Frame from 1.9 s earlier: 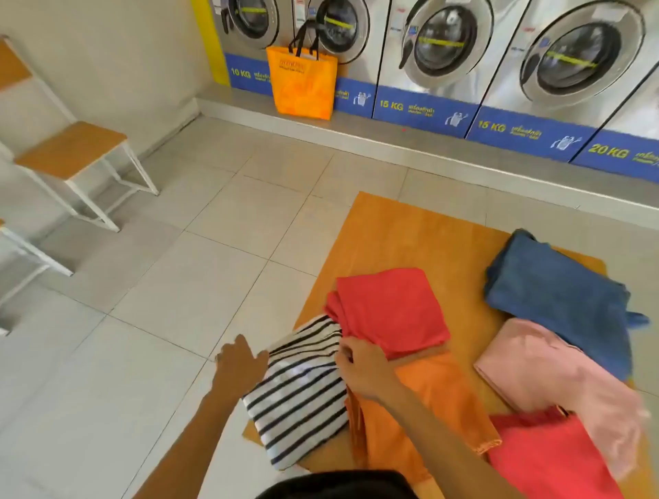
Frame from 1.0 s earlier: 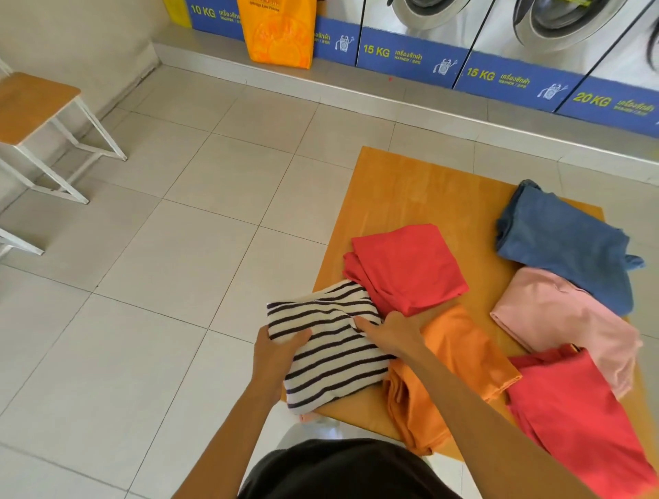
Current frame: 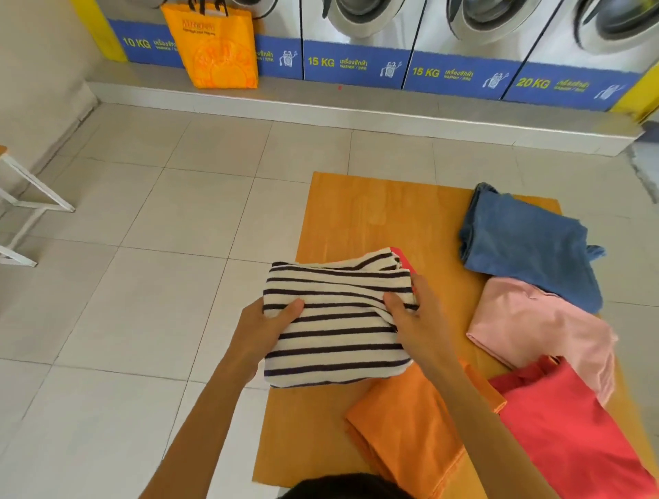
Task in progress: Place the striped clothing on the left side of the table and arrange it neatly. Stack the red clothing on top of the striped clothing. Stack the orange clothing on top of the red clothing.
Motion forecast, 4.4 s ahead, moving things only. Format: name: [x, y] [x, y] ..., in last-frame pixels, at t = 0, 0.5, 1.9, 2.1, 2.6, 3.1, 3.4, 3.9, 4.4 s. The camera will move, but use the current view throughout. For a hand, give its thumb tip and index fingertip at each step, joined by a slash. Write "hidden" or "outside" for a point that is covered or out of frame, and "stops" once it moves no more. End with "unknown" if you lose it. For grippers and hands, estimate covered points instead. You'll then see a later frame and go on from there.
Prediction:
black-and-white striped garment: [338, 321] [366, 214] [355, 191] stops
red folded garment: [403, 258] [403, 258] [368, 279] [362, 250] [355, 246] stops
orange folded garment: [414, 427] [414, 427] [414, 427] [414, 427] [414, 427] [435, 389] [429, 410] [358, 332] [343, 319]
left hand: [300, 300]/[288, 294] [337, 195]/[319, 193] [339, 283]/[313, 280] [325, 249]/[308, 239] [316, 249]/[291, 243] [398, 388]/[368, 406] [405, 432]/[386, 414] [323, 313]/[298, 296] [314, 303]/[293, 290]
right hand: [391, 290]/[393, 273] [408, 198]/[410, 186] [392, 267]/[398, 274] [389, 249]/[397, 253] [393, 260]/[399, 262] [452, 349]/[462, 348] [436, 371]/[455, 372] [404, 311]/[410, 322] [391, 312]/[392, 318]

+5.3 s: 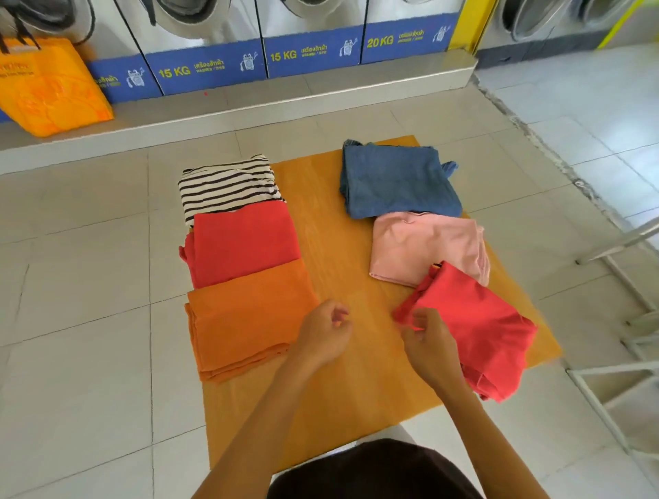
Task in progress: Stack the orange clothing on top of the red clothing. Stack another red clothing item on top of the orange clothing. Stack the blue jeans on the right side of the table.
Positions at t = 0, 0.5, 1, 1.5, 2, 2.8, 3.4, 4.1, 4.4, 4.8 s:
red folded garment with dark trim: [476, 327] [455, 333] [428, 344] [293, 389] [280, 401] [258, 389] stops
folded blue jeans: [397, 180] [397, 180] [397, 180] [397, 180] [397, 180] [397, 180] [397, 180] [401, 178] [368, 164] [325, 177]
left hand: [349, 320]/[351, 312] [452, 292]/[430, 283] [428, 306]/[415, 302] [250, 388]/[237, 386] [224, 399]/[215, 407] [368, 292]/[361, 276] [374, 220]/[365, 213] [383, 175]/[357, 167] [344, 161]/[328, 150] [295, 182]/[281, 179]
right hand: [405, 329]/[411, 316] [520, 338]/[552, 326] [476, 321]/[484, 297] [315, 362]/[308, 321] [293, 382]/[288, 343] [403, 295]/[406, 271] [453, 193]/[460, 194] [423, 176]/[428, 178] [388, 154]/[388, 156] [349, 168]/[355, 164]

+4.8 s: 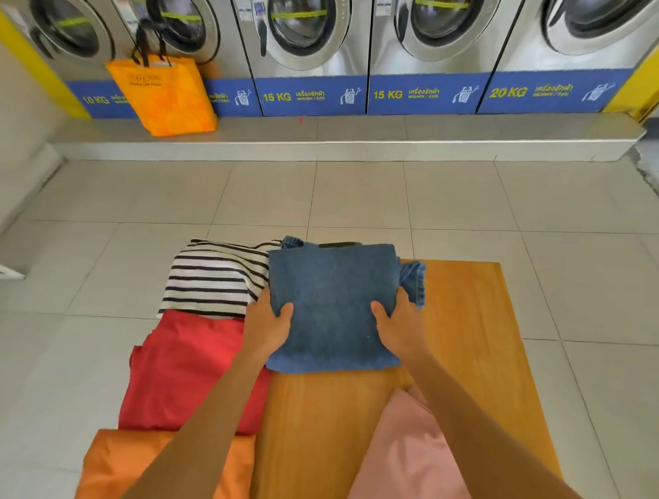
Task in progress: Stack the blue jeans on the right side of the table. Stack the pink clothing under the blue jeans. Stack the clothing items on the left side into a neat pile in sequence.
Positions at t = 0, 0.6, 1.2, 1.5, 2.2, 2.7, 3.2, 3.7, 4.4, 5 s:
pink folded garment: [410, 453] [410, 453] outside [346, 479] [352, 427] [352, 439] [362, 445] stops
left hand: [290, 305]/[280, 290] [384, 447]/[353, 410] outside/[389, 481] outside/[293, 478] [298, 447]/[279, 421] outside/[272, 494] outside outside [75, 442]/[93, 424] [167, 364]/[147, 361]
right hand: [372, 303]/[388, 292] [490, 458]/[491, 442] outside outside/[453, 460] [412, 451]/[420, 408] [420, 487]/[431, 445] outside/[346, 479] outside [178, 464]/[205, 427] [233, 381]/[264, 373]

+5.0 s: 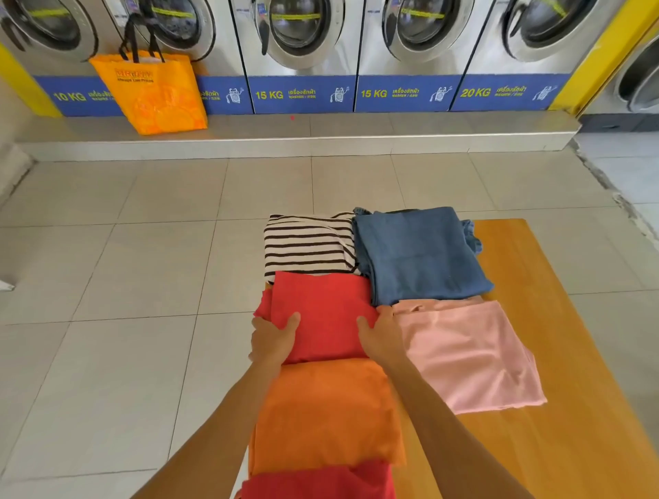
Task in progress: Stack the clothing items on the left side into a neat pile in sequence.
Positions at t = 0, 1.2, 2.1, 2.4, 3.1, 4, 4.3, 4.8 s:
red folded garment: [321, 316] [310, 240] [311, 267] stops
orange folded garment: [325, 415] [325, 415] [321, 412] [323, 410] [305, 230] stops
red folded garment with dark trim: [319, 484] [319, 484] [319, 484] [319, 484] [319, 484] [319, 484] [319, 484] outside
left hand: [299, 311]/[265, 316] [271, 228]/[260, 233] [285, 405]/[260, 419] [289, 394]/[274, 400] [260, 209]/[252, 215] [247, 281]/[245, 285] [245, 412]/[251, 408] outside
right hand: [361, 315]/[377, 311] [347, 229]/[356, 223] [374, 403]/[389, 409] [375, 392]/[381, 413] [360, 217]/[361, 232] [372, 257]/[373, 258] [376, 354]/[371, 350] [368, 480]/[375, 455]

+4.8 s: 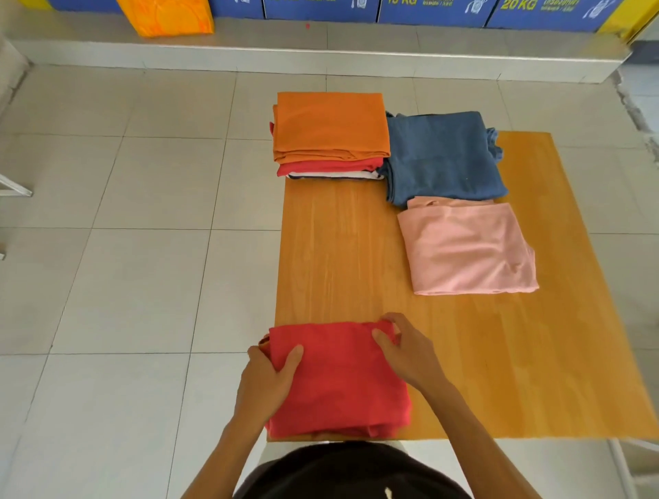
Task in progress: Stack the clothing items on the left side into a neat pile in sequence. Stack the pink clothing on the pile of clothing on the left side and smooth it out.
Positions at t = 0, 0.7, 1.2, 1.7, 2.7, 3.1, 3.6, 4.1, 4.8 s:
red folded garment with dark trim: [338, 378] [343, 313] [336, 139] [330, 110] [363, 87] stops
pink folded garment: [467, 247] [467, 247] [467, 247] [467, 247] [467, 247] [458, 252] [417, 264] [396, 248] [331, 85]
left hand: [300, 344]/[272, 348] [310, 278]/[299, 272] [296, 104]/[286, 113] [294, 94]/[284, 103] [409, 213]/[387, 208] [438, 226]/[412, 230] [394, 228]/[381, 230] [355, 211]/[349, 216] [293, 33]/[271, 46]
right hand: [376, 331]/[382, 317] [373, 289]/[383, 263] [376, 123]/[376, 104] [367, 104]/[359, 96] [448, 186]/[442, 178] [496, 225]/[523, 234] [461, 238]/[465, 255] [436, 204]/[431, 210] [380, 39]/[379, 60]

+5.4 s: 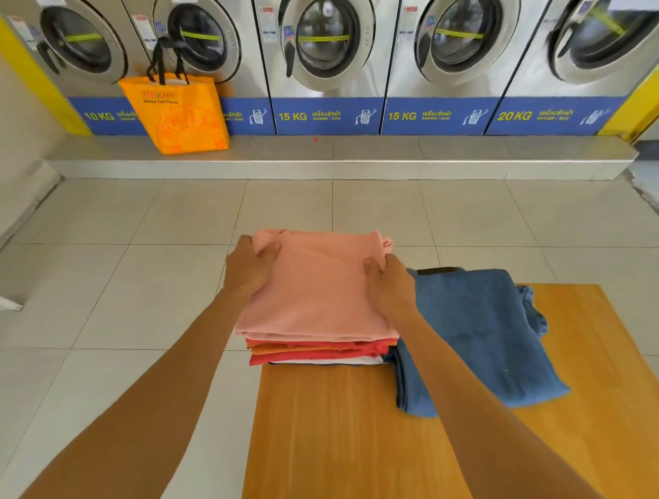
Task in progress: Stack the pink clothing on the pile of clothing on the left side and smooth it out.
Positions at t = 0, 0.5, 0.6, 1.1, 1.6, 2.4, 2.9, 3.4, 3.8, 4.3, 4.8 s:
left hand: [274, 240]/[255, 243] [322, 283]/[306, 256] [320, 281]/[303, 250] [323, 279]/[300, 247] [376, 245]/[369, 242] [287, 244]/[287, 232] [299, 265]/[289, 237] [285, 265]/[271, 244] [282, 237]/[286, 240] [281, 227]/[283, 233] [249, 254]/[244, 257]
right hand: [373, 256]/[373, 267] [370, 237]/[374, 245] [362, 240]/[366, 243] [398, 238]/[399, 251] [379, 318]/[392, 323] [311, 299]/[322, 265] [337, 271]/[352, 243] [337, 264]/[361, 245] [282, 302]/[298, 259] [301, 289]/[316, 254] [383, 267]/[399, 278]

